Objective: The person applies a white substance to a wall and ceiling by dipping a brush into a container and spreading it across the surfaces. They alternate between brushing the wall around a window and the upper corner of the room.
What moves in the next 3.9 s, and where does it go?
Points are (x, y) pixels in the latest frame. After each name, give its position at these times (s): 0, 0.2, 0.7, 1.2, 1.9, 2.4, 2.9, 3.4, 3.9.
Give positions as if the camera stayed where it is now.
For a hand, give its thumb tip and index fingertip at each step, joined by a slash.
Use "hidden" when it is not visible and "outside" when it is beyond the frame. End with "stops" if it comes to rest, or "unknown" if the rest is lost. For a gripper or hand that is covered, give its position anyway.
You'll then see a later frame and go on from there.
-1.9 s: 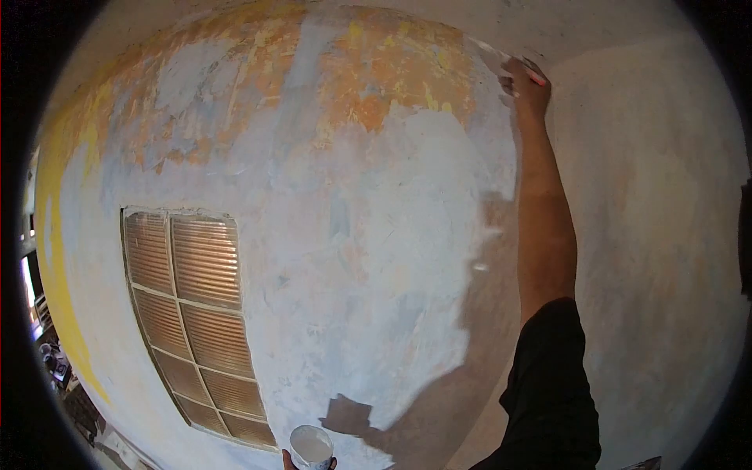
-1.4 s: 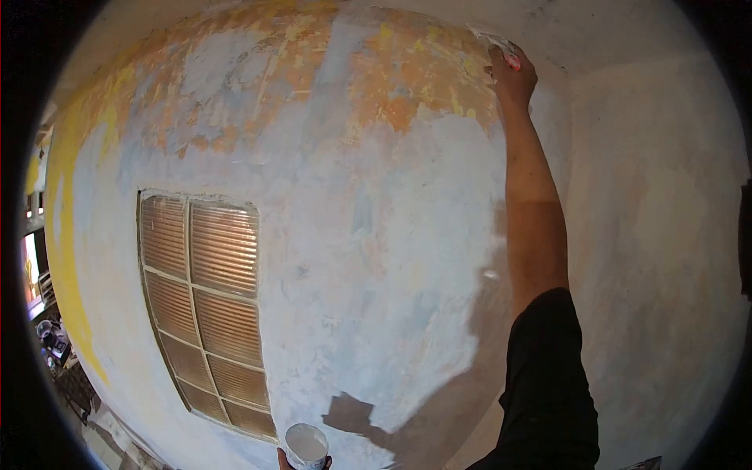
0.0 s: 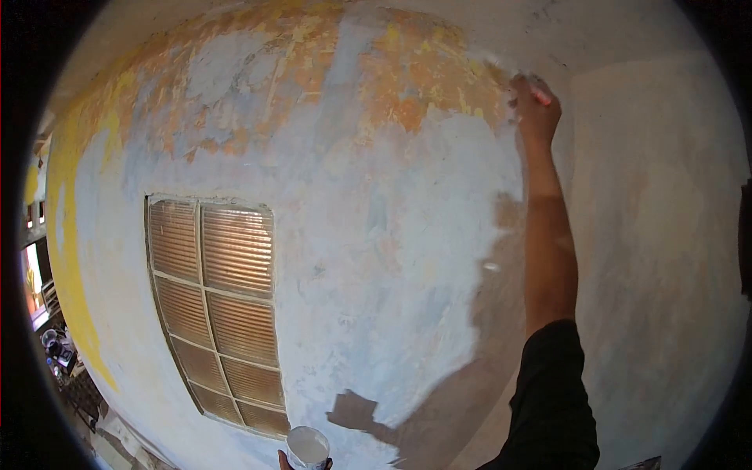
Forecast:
paintbrush with orange-tipped handle: (517, 79) (519, 52) (537, 135) (521, 110) (551, 65) (500, 153) (544, 86) (548, 190) (530, 186)
left hand: (277, 451)/(297, 443) (277, 450)/(297, 441) (310, 447)/(302, 438) (295, 443)/(298, 437) (288, 440)/(297, 438) (289, 445)/(301, 449) (281, 449)/(298, 441) (291, 457)/(299, 451) (273, 459)/(290, 452)
right hand: (516, 79)/(520, 79) (517, 50)/(518, 58) (537, 139)/(538, 135) (535, 124)/(524, 110) (553, 65)/(553, 66) (504, 156)/(504, 161) (547, 87)/(543, 88) (550, 205)/(555, 192) (538, 197)/(533, 184)

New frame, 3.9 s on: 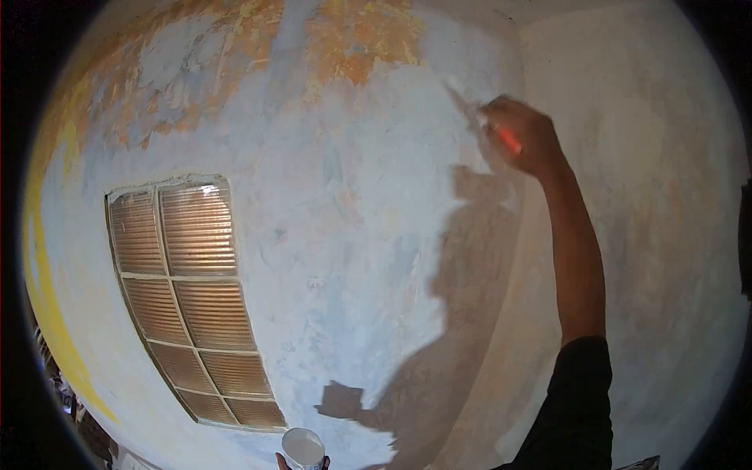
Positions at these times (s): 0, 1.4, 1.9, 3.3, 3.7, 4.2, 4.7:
paintbrush with orange-tipped handle: (482, 115) (444, 227) (351, 450) (278, 447) (285, 445) (305, 438) (310, 437)
small white paint container: (303, 451) (278, 453) (264, 462) (274, 469) (285, 467) stops
left hand: (272, 452)/(288, 442) (256, 455)/(271, 446) (254, 464)/(259, 453) (244, 468)/(261, 457) (254, 467)/(270, 455) stops
right hand: (491, 126)/(484, 113) (454, 250)/(454, 240) (373, 441)/(364, 445) (283, 445)/(282, 440) (285, 444)/(286, 442) (313, 433)/(313, 431) (326, 438)/(318, 433)

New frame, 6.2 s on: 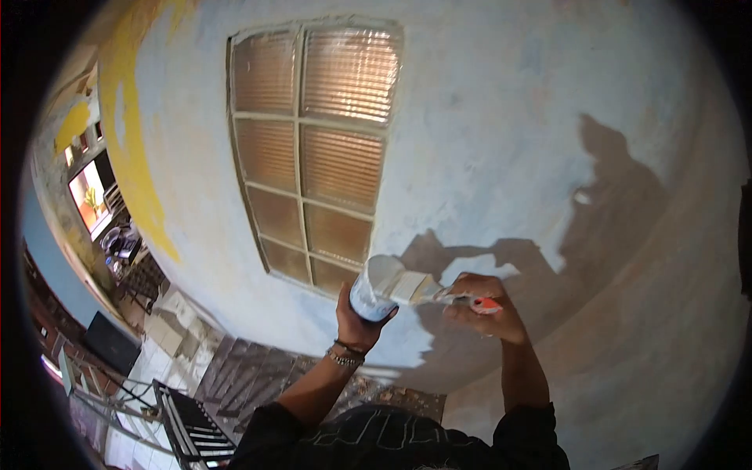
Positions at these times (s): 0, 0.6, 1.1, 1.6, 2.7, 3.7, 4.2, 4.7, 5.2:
paintbrush with orange-tipped handle: (437, 294) (446, 280) (552, 165) hidden hidden hidden hidden hidden outside
small white paint container: (378, 289) (384, 270) (390, 258) (382, 268) (379, 268) (379, 278) (377, 278) stops
left hand: (344, 283)/(375, 275) (353, 264)/(382, 257) (360, 252)/(389, 244) (348, 262)/(378, 253) (342, 264)/(372, 255) (371, 287)/(380, 275) (380, 289)/(382, 277) (364, 283)/(372, 271) (387, 297)/(382, 274)
right hand: (447, 317)/(446, 297) (459, 307)/(453, 279) (540, 177)/(553, 156) unknown

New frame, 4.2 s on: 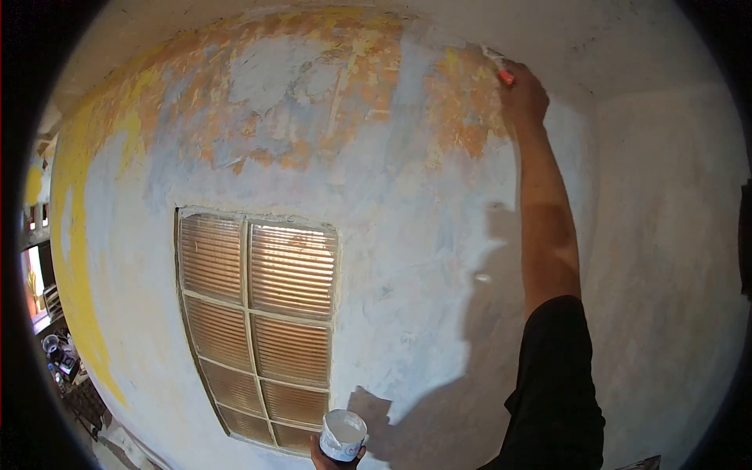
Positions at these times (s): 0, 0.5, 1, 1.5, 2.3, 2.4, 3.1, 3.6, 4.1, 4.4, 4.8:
paintbrush with orange-tipped handle: (497, 65) (529, 65) (533, 131) (561, 119) (579, 158) (571, 130) (514, 76) (506, 68) (476, 62) (488, 117) (466, 66)
small white paint container: (343, 435) (341, 436) (341, 435) (350, 444) (349, 445) (351, 445) (332, 447) (321, 449) (312, 451) stops
left hand: (349, 444)/(346, 432) (335, 443)/(338, 431) (359, 449)/(349, 432) (354, 451)/(344, 436) (373, 459)/(337, 437) (376, 460)/(339, 437) (322, 456)/(319, 441) (294, 452)/(309, 444) (284, 455)/(301, 446) (281, 456)/(296, 446) (298, 459)/(295, 447)
right hand: (506, 77)/(507, 65) (528, 73)/(535, 66) (537, 143)/(540, 128) (562, 128)/(566, 119) (579, 161)/(579, 152) (587, 135)/(582, 132) (540, 72)/(536, 76) (526, 66)/(527, 73) (479, 73)/(485, 59) (493, 122)/(493, 101) (467, 76)/(471, 65)

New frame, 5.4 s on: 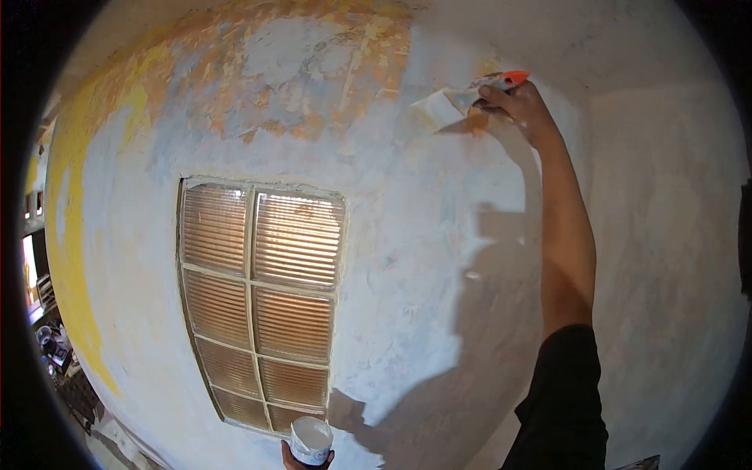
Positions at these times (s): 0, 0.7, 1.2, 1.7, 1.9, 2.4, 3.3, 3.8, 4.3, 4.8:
paintbrush with orange-tipped handle: (465, 99) (456, 38) (475, 181) (428, 223) (413, 370) outside (451, 452) (457, 469) (432, 469) (423, 419)
small white paint container: (310, 441) (296, 437) (298, 442) (298, 456) (296, 463) outside outside outside outside outside
left hand: (286, 444)/(300, 432) (274, 440)/(284, 431) (317, 456)/(280, 436) (270, 454)/(290, 447) (267, 461)/(290, 454) outside outside outside outside outside
right hand: (481, 87)/(481, 89) (458, 46)/(463, 35) (474, 182)/(475, 162) (430, 241)/(429, 222) (415, 386)/(414, 367) outside (471, 439)/(468, 439) (483, 458)/(479, 455) outside/(436, 467) (425, 428)/(426, 419)

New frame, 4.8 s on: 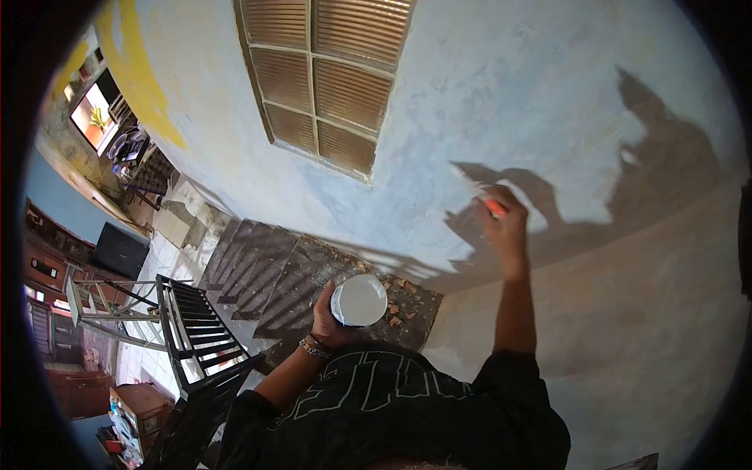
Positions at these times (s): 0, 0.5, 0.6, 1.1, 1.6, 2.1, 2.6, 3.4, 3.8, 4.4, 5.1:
paintbrush with orange-tipped handle: (478, 190) (426, 239) (425, 237) (501, 223) (426, 220) (426, 230) (501, 231) (630, 160) (501, 245) (605, 186) (524, 268)
small white paint container: (358, 301) (350, 302) (346, 303) (347, 296) (331, 311) (326, 306) (339, 295) (377, 274) (376, 274) (375, 280) (403, 275)
left hand: (330, 280)/(364, 280) (321, 280)/(353, 280) (318, 282)/(350, 283) (318, 276)/(351, 275) (301, 293)/(331, 290) (297, 290)/(327, 287) (310, 277)/(343, 275) (357, 261)/(383, 259) (354, 261)/(384, 259) (355, 265)/(385, 264) (420, 308)/(409, 263)
right hand: (475, 204)/(481, 193) (426, 244)/(430, 235) (425, 243)/(429, 234) (500, 236)/(505, 228) (427, 229)/(430, 222) (428, 237)/(431, 229) (506, 240)/(511, 230) (608, 196)/(613, 193) (513, 256)/(518, 247) (590, 216)/(594, 210) (533, 287)/(541, 278)

